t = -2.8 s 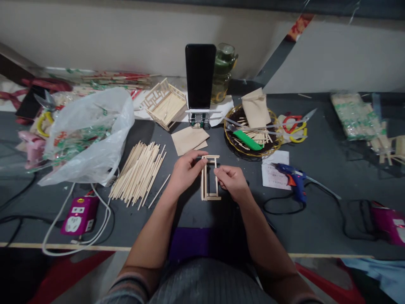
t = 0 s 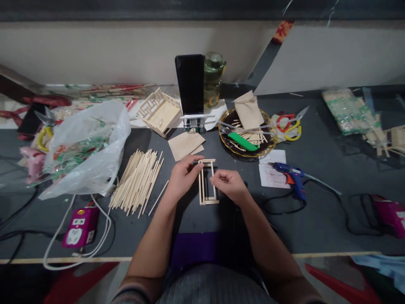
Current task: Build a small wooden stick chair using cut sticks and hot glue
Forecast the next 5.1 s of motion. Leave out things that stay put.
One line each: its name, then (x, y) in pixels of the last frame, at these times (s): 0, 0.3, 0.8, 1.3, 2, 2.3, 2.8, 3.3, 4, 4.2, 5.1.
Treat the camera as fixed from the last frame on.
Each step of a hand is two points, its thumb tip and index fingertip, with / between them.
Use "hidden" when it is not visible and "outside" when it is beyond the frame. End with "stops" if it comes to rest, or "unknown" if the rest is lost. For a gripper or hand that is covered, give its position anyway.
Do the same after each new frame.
left hand: (203, 163)/(205, 160) (203, 164)/(205, 159) (202, 163)/(205, 159) (202, 163)/(205, 160) (203, 163)/(205, 159) (203, 163)/(205, 159) (203, 164)/(205, 159) (203, 163)/(205, 159) (203, 164)/(205, 159) (203, 164)/(205, 159) (214, 201)/(203, 153)

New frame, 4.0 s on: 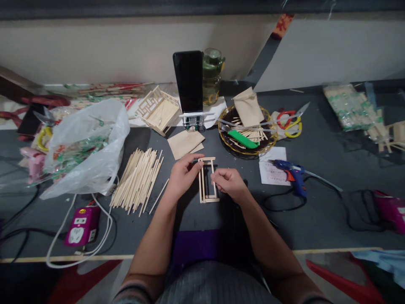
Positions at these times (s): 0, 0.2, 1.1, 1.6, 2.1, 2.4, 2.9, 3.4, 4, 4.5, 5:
left hand: (203, 162)/(205, 157) (203, 162)/(205, 158) (214, 198)/(203, 151) stops

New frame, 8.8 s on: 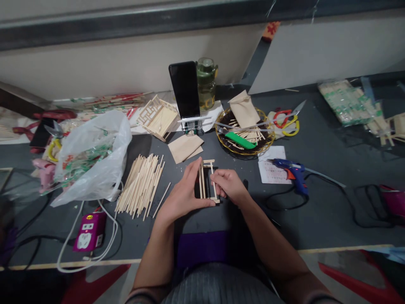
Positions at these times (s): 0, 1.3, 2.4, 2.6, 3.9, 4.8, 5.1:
wooden stick chair frame: (208, 182) (208, 183) (208, 190) (209, 189) hidden (202, 186) (204, 194)
left hand: (216, 203)/(202, 157) (188, 175)/(181, 156) (194, 178)/(193, 185) (201, 179)/(196, 184) unknown
right hand: (208, 176)/(213, 185) (223, 164)/(222, 174) (251, 169)/(241, 176) unknown

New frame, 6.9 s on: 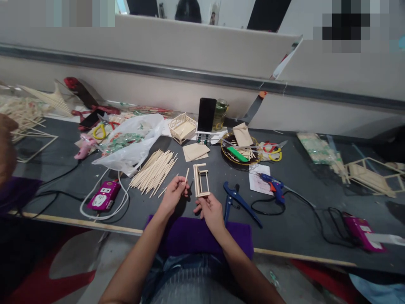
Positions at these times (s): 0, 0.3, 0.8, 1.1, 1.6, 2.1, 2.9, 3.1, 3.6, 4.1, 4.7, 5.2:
wooden stick chair frame: (202, 181) (203, 182) (206, 180) (206, 180) (206, 180) (204, 179) (202, 172) (196, 168) (197, 155) (208, 168) stops
short cut wooden stick: (187, 177) (189, 174) (192, 173) (191, 173) (193, 171) (193, 168) (190, 160) (183, 156) (183, 143) (201, 156) (202, 162) (199, 162)
blue-handled cutter: (237, 198) (237, 198) (237, 198) (237, 198) (237, 198) (237, 198) (232, 193) (232, 197) (220, 194) (204, 190) stops
left hand: (189, 181)/(186, 182) (199, 179)/(194, 181) (202, 178)/(196, 180) (202, 179)/(195, 180) (205, 177)/(197, 177) (204, 174)/(196, 171) (198, 166)/(191, 159) (192, 162)/(185, 155) (193, 150)/(185, 141) (204, 166)/(202, 156) (208, 168)/(203, 161) (206, 165)/(200, 162)
right hand: (199, 196)/(197, 196) (212, 206)/(211, 200) (232, 202)/(229, 202) (232, 202)/(229, 200) (226, 198)/(222, 195) (205, 193)/(200, 191) (233, 197)/(231, 194) (244, 206)/(241, 208) (200, 190)/(200, 190) (220, 186)/(219, 192) (216, 191)/(214, 193) (211, 196)/(209, 186)

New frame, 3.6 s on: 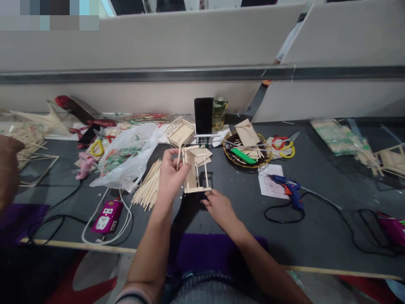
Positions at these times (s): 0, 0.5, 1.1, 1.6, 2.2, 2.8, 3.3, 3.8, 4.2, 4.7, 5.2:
wooden stick chair frame: (196, 170) (211, 179) stops
short cut wooden stick: (179, 156) (203, 165) (204, 170) (201, 171) (201, 161) (196, 165) (204, 160) (206, 157) (206, 157) (209, 159) (210, 158)
blue-handled cutter: (227, 206) (209, 205) stops
blue hot glue gun: (290, 187) (290, 187) (290, 187) (290, 187) (290, 187) (290, 186) (296, 171) (288, 184) (290, 166) (293, 179) (296, 190)
white paper slip with red writing: (272, 182) (272, 182) (272, 182) (272, 182) (272, 182) (272, 182) (270, 167) (260, 180) stops
left hand: (191, 163)/(182, 154) (206, 175)/(204, 165) (211, 177)/(205, 169) (209, 174)/(202, 170) (201, 166)/(201, 170) (199, 166)/(197, 172) (206, 165)/(205, 169) (206, 160)/(205, 165) (207, 160)/(205, 164) stops
right hand: (205, 200)/(205, 200) (227, 195)/(226, 200) (223, 200)/(221, 202) (218, 206)/(215, 194) (273, 191)/(270, 192) (293, 193)/(297, 192) (291, 183)/(300, 178) (284, 193)/(290, 189) (277, 171)/(285, 171) (279, 185)/(288, 185) (295, 195)/(301, 195)

